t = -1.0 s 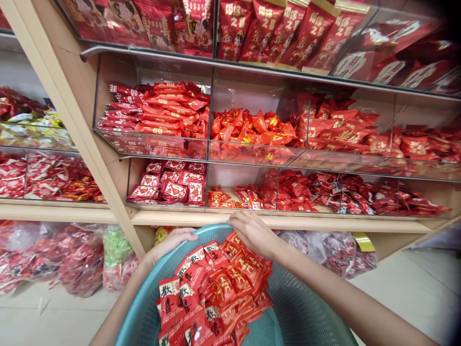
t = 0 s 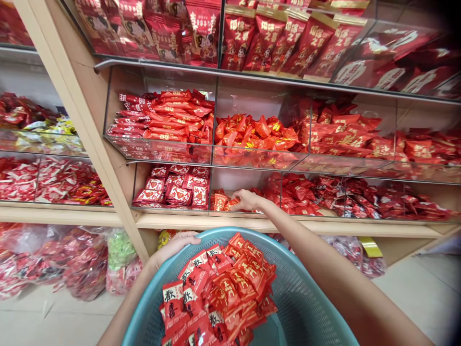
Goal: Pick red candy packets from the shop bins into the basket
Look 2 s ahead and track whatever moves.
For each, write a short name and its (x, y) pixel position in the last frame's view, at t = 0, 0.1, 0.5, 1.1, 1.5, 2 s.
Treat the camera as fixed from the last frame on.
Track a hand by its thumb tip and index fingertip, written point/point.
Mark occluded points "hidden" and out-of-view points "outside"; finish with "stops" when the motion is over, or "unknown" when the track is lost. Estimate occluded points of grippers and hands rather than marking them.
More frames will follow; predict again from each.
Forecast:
teal plastic basket: (240, 296) (240, 296) (240, 297) (240, 298) (237, 295) (223, 292)
orange-red candy packet with gold lettering: (233, 204) (234, 202) (248, 190) (233, 250) hidden hidden
right hand: (232, 210)/(234, 204) (232, 208)/(236, 203) (246, 193)/(245, 191) (232, 250)/(240, 252) (226, 196)/(225, 191) (228, 192)/(225, 192)

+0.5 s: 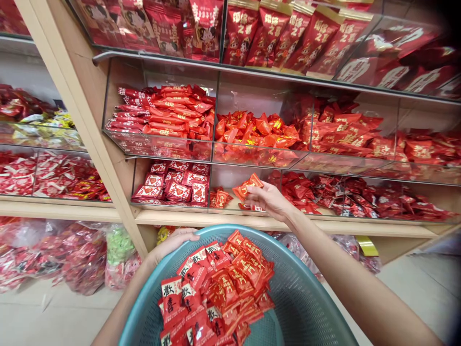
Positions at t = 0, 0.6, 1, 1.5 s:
teal plastic basket: (238, 293) (237, 294) (235, 291) (221, 288)
orange-red candy packet with gold lettering: (248, 187) (232, 247) hidden hidden
right hand: (245, 191)/(245, 188) (231, 247)/(239, 249) (225, 194)/(225, 189) (227, 190)/(224, 190)

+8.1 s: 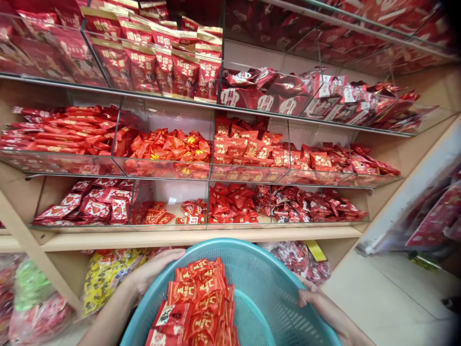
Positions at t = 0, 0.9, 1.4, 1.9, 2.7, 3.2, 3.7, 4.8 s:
teal plastic basket: (230, 301) (224, 297) (226, 299) (224, 303) (221, 306) (222, 314) (224, 322) (225, 326)
small red candy packet: hidden (245, 215) (245, 216) (251, 218) (248, 220) (240, 291) (243, 297) (245, 332)
left hand: (184, 257)/(191, 252) (192, 248)/(199, 253) (194, 247)/(201, 251) (193, 246)/(201, 248) (188, 250)/(197, 252) unknown
right hand: (300, 305)/(275, 273) (255, 219)/(249, 216) (250, 217)/(248, 213) (245, 219)/(248, 220) (257, 219)/(259, 223) (259, 295)/(249, 299) (254, 301)/(253, 301) outside/(241, 302)

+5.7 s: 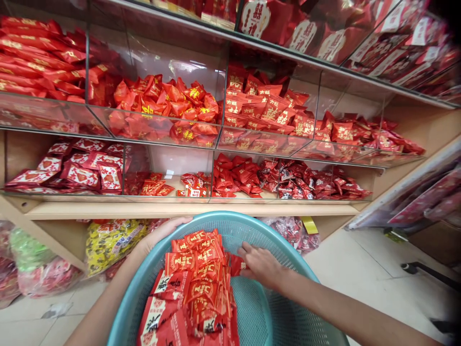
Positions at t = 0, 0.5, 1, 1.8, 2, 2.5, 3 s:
teal plastic basket: (228, 286) (230, 279) (230, 277) (233, 273) stops
small red candy packet: (236, 264) (246, 261) stops
small red candy packet: hidden (226, 193) (234, 193) (238, 232) (240, 234) (234, 223) (235, 224)
left hand: (193, 221)/(200, 223) (193, 219)/(201, 224) (192, 219)/(200, 225) (230, 238)/(224, 248) (235, 239)/(227, 246) (229, 229)/(223, 236) (230, 231)/(224, 238)
right hand: (242, 267)/(240, 256) (228, 189)/(235, 192) (228, 195)/(235, 195) (236, 241)/(238, 227) (239, 244)/(240, 228) (249, 227)/(246, 235) (252, 225)/(249, 232)

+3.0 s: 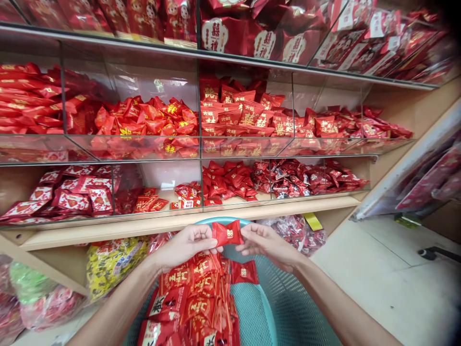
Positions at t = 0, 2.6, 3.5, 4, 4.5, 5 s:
teal plastic basket: (230, 288) (230, 295) (226, 273) (225, 262) (225, 257) (223, 254)
small red candy packet: (227, 234) (242, 277) stops
left hand: (221, 242)/(216, 249) (184, 220)/(199, 234) (186, 223)/(197, 237) (186, 223)/(199, 230) stops
right hand: (243, 233)/(243, 240) (246, 239)/(251, 251) (229, 166)/(231, 166) (224, 162)/(227, 158) (220, 163)/(222, 164) (210, 164)/(212, 168)

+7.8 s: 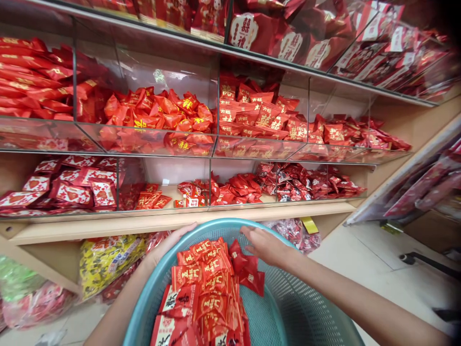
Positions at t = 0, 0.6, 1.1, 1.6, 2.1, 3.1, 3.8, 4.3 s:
teal plastic basket: (242, 290) (242, 292) (242, 291) (243, 290) (242, 289) (242, 294) (244, 302) (245, 308)
small red candy packet: hidden hidden hidden (226, 197) (227, 196) (228, 194) (257, 271) (250, 272)
right hand: (246, 251)/(241, 240) (244, 267)/(240, 248) (254, 245)/(246, 248) (251, 239)/(244, 238) (231, 194)/(235, 198) (234, 191)/(236, 188) (264, 266)/(262, 273) (254, 283)/(257, 275)

